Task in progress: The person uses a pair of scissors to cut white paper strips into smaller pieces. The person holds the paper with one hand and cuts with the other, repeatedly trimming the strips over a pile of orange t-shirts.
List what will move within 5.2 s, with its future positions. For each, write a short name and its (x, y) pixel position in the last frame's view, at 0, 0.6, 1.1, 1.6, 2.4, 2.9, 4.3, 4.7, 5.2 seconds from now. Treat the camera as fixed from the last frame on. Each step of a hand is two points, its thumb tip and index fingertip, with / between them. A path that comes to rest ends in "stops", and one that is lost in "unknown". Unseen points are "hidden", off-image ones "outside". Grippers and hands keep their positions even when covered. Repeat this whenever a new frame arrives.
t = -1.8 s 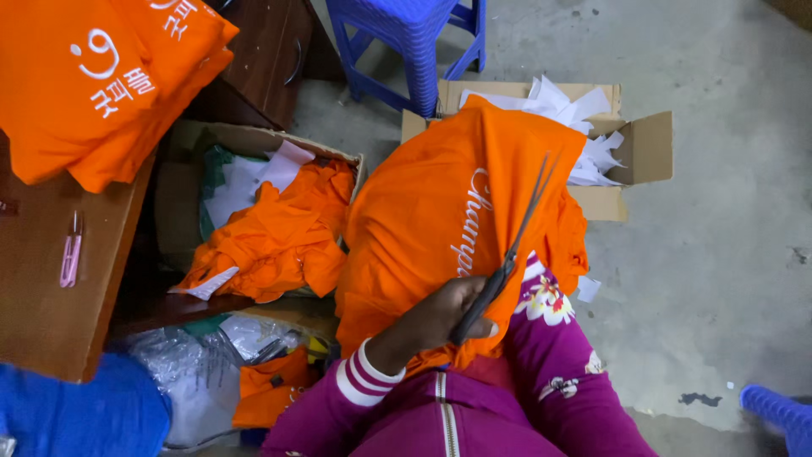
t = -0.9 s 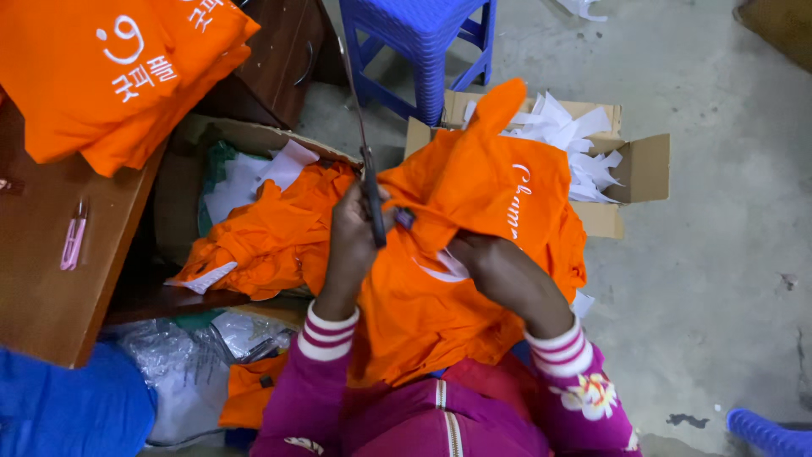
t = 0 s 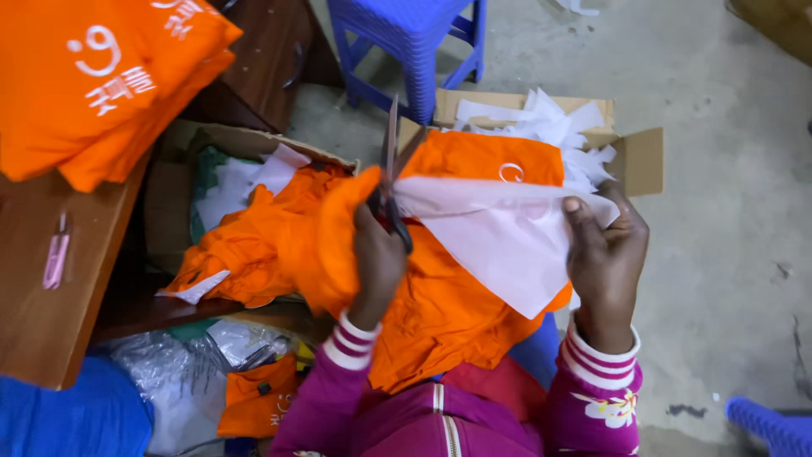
black-handled scissors: (390, 182) (415, 133) (430, 95) (359, 87) (467, 150) (448, 160) (461, 324) (467, 303) (464, 243)
orange Champion t-shirt: (362, 248) (387, 207) (429, 211) (434, 196) (429, 191) (445, 199) (423, 209) (418, 207) (412, 203)
wide white paper piece: (501, 241) (519, 247) (515, 197) (562, 192) (555, 213) (552, 219) (524, 245) (519, 240) (507, 230)
left hand: (395, 225)/(378, 213) (449, 185)/(420, 174) (432, 161)/(423, 141) (398, 152)/(393, 140) (474, 197)/(456, 186) (475, 208)/(456, 208) (457, 396)/(461, 409) (467, 375)/(467, 385) (469, 305)/(479, 319)
right hand: (569, 203)/(577, 218) (577, 269)/(589, 271) (604, 291)/(579, 248) (608, 249)/(588, 251) (532, 282)/(522, 290) (537, 305)/(522, 284) (479, 324)/(474, 370) (484, 332)/(484, 371) (485, 345)/(479, 326)

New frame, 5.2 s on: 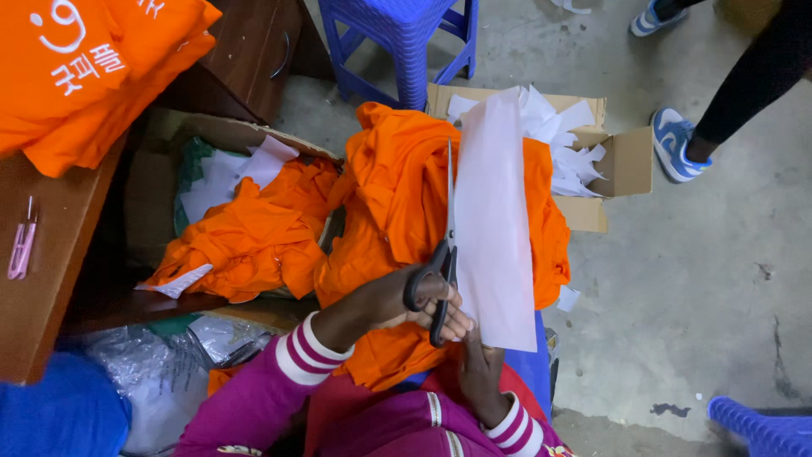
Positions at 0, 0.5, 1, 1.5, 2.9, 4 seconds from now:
black-handled scissors: (450, 237) (412, 128) (422, 129) (306, 138) (307, 218) (377, 324)
orange Champion t-shirt: (400, 197) (392, 198) (390, 192) (413, 194) (388, 187) (374, 219)
wide white paper piece: (495, 226) (481, 231) (481, 215) (369, 162) (226, 163) (226, 163)
narrow white paper strip: hidden (424, 228) (424, 228) (396, 160) (450, 212) (425, 209)
left hand: (454, 301)/(464, 315) (428, 177)/(437, 193) (448, 190)/(439, 193) (350, 162)/(339, 160) (377, 258)/(351, 246) (354, 368)/(349, 370)
right hand: (471, 342)/(465, 322) (465, 329)/(452, 309) (478, 324)/(484, 363) (450, 337)/(462, 338) (526, 236)/(532, 263) (456, 254)/(445, 243)

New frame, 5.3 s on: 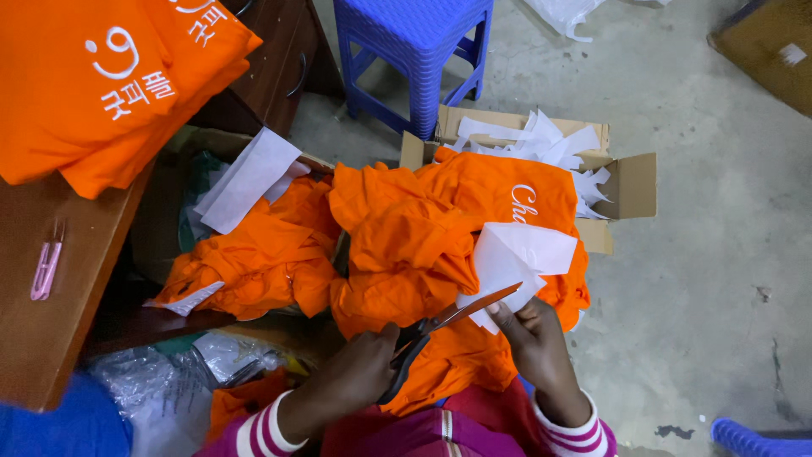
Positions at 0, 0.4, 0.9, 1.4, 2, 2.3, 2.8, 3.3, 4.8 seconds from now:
black-handled scissors: (428, 326) (419, 340) (404, 341) (400, 368) (410, 367) (422, 368) (435, 368) (444, 366) (439, 375)
orange Champion t-shirt: (403, 248) (408, 251) (407, 248) (417, 256) (416, 264) stops
narrow white paper strip: (514, 264) (513, 280) (515, 296) (513, 310) (525, 323) (526, 330) (521, 345) (519, 346) (544, 358)
left hand: (400, 370)/(394, 360) (391, 391)/(387, 373) (382, 370)/(359, 362) (367, 416)/(374, 359) (380, 412)/(373, 396) (396, 412)/(387, 399) (404, 410)/(396, 397) (427, 406)/(414, 389) (394, 424)/(400, 401)
right hand: (489, 311)/(482, 320) (465, 332)/(450, 319) (503, 339)/(508, 315) (464, 351)/(472, 339) (460, 380)/(459, 349) (461, 386)/(454, 349) (452, 408)/(440, 379) (440, 424)/(433, 388) (535, 369)/(526, 342)

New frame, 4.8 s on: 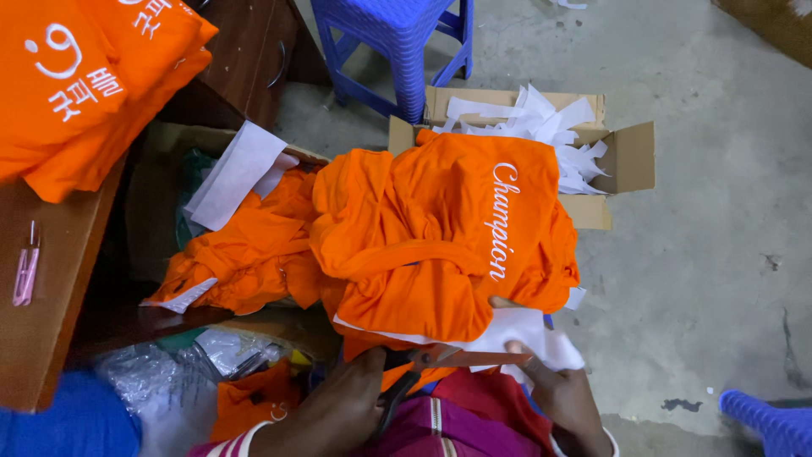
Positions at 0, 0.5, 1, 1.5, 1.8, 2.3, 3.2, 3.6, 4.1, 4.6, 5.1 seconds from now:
black-handled scissors: (422, 359) (412, 365) (396, 343) (406, 218) (192, 210) (294, 232) (421, 242) (346, 229) (306, 222) (376, 235) (380, 243)
orange Champion t-shirt: (396, 254) (382, 258) (379, 258) (370, 234) (264, 221) (224, 254) stops
orange Champion t-shirt: (492, 241) (492, 241) (492, 241) (492, 241) (492, 241) (492, 241) (486, 226) (445, 235) (391, 225) (409, 219) (419, 231)
narrow white paper strip: (520, 336) (488, 360) (436, 395) (468, 348) (538, 292) (595, 149) (537, 117) stops
left hand: (379, 409)/(385, 386) (366, 422)/(372, 400) (372, 397)/(367, 386) (384, 247)/(364, 225) (189, 259)/(168, 255) (304, 271)/(283, 272) (443, 305)/(431, 279) (415, 281)/(394, 259) (368, 286)/(357, 273) (423, 310)/(413, 293) (411, 311)/(398, 294)
right hand: (516, 348)/(508, 322) (462, 383)/(460, 358) (426, 382)/(432, 317) (444, 351)/(444, 342) (518, 297)/(524, 305) (582, 142)/(583, 141) (493, 253)/(502, 267) (443, 282)/(424, 273) (505, 226)/(495, 228) (445, 254)/(434, 235) (487, 211)/(501, 190)

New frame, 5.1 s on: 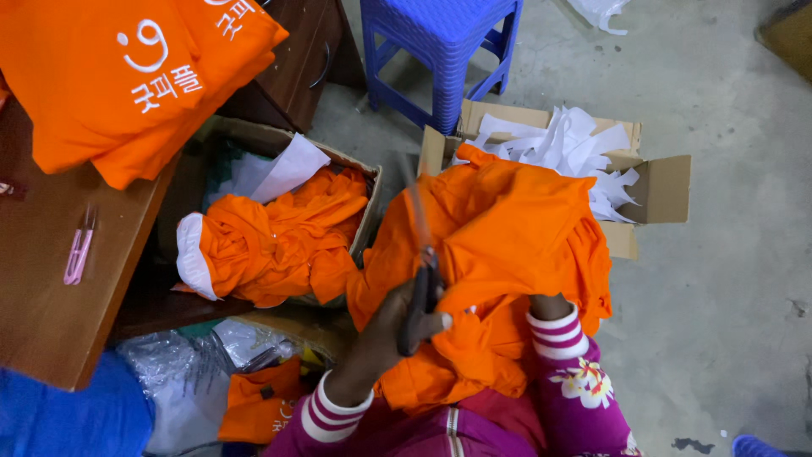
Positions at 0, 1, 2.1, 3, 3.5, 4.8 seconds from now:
black-handled scissors: (428, 256) (456, 254) (388, 170) (557, 124) (448, 357) (448, 383)
orange Champion t-shirt: (488, 254) (417, 284) (435, 281) (466, 230) (444, 249) (434, 252)
wide white paper piece: hidden (505, 265) (511, 302) (564, 259) (548, 264) (537, 280)
left hand: (454, 328)/(440, 309) (490, 312)/(483, 289) (418, 237)/(400, 234) (526, 157)/(529, 147) (437, 401)/(422, 407) outside
right hand: (527, 232)/(541, 213) (559, 275)/(540, 249) (559, 355)/(565, 320) (503, 348)/(507, 323) (499, 339)/(478, 336) (478, 348)/(458, 333)

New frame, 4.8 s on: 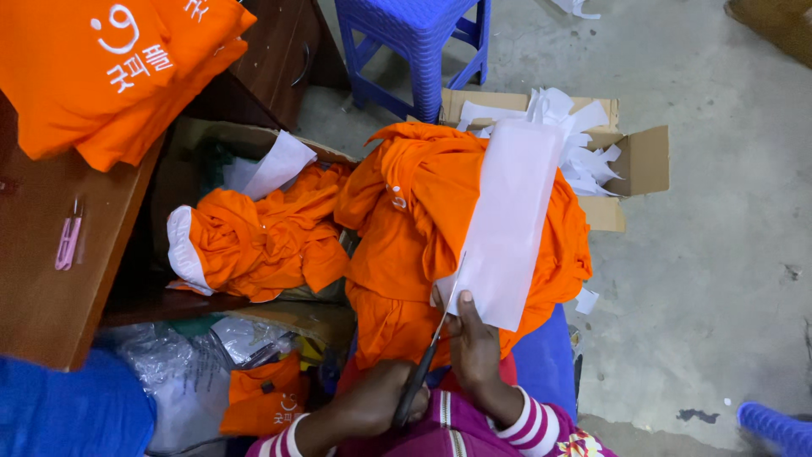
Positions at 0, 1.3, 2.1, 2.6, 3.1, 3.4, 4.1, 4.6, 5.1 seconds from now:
black-handled scissors: (434, 340) (447, 176) (334, 122) (321, 140) (422, 99) (347, 192) (433, 223) (404, 335) (423, 306)
orange Champion t-shirt: (412, 216) (411, 195) (407, 216) (400, 194) (426, 205) (411, 188) (389, 206) (398, 217) (393, 213)
wide white paper piece: (507, 226) (479, 229) (410, 162) (255, 177) stops
narrow white paper strip: hidden hidden (470, 205) (467, 205) (457, 188) (484, 206) (495, 209) (504, 212) (502, 224)
left hand: (423, 414)/(409, 422) (448, 223)/(452, 242) (380, 150)/(372, 149) (347, 163)/(341, 160) (444, 135)/(436, 116) (401, 241)/(381, 229) (425, 277)/(414, 259) (384, 382)/(373, 374) (403, 356)/(394, 353)
right hand: (464, 309)/(444, 298) (452, 321)/(439, 302) (445, 328)/(464, 335) (439, 312)/(460, 333) (526, 282)/(515, 275) (567, 202)/(556, 200) (424, 283)/(425, 261) (487, 248)/(480, 254) (467, 282)/(451, 282)

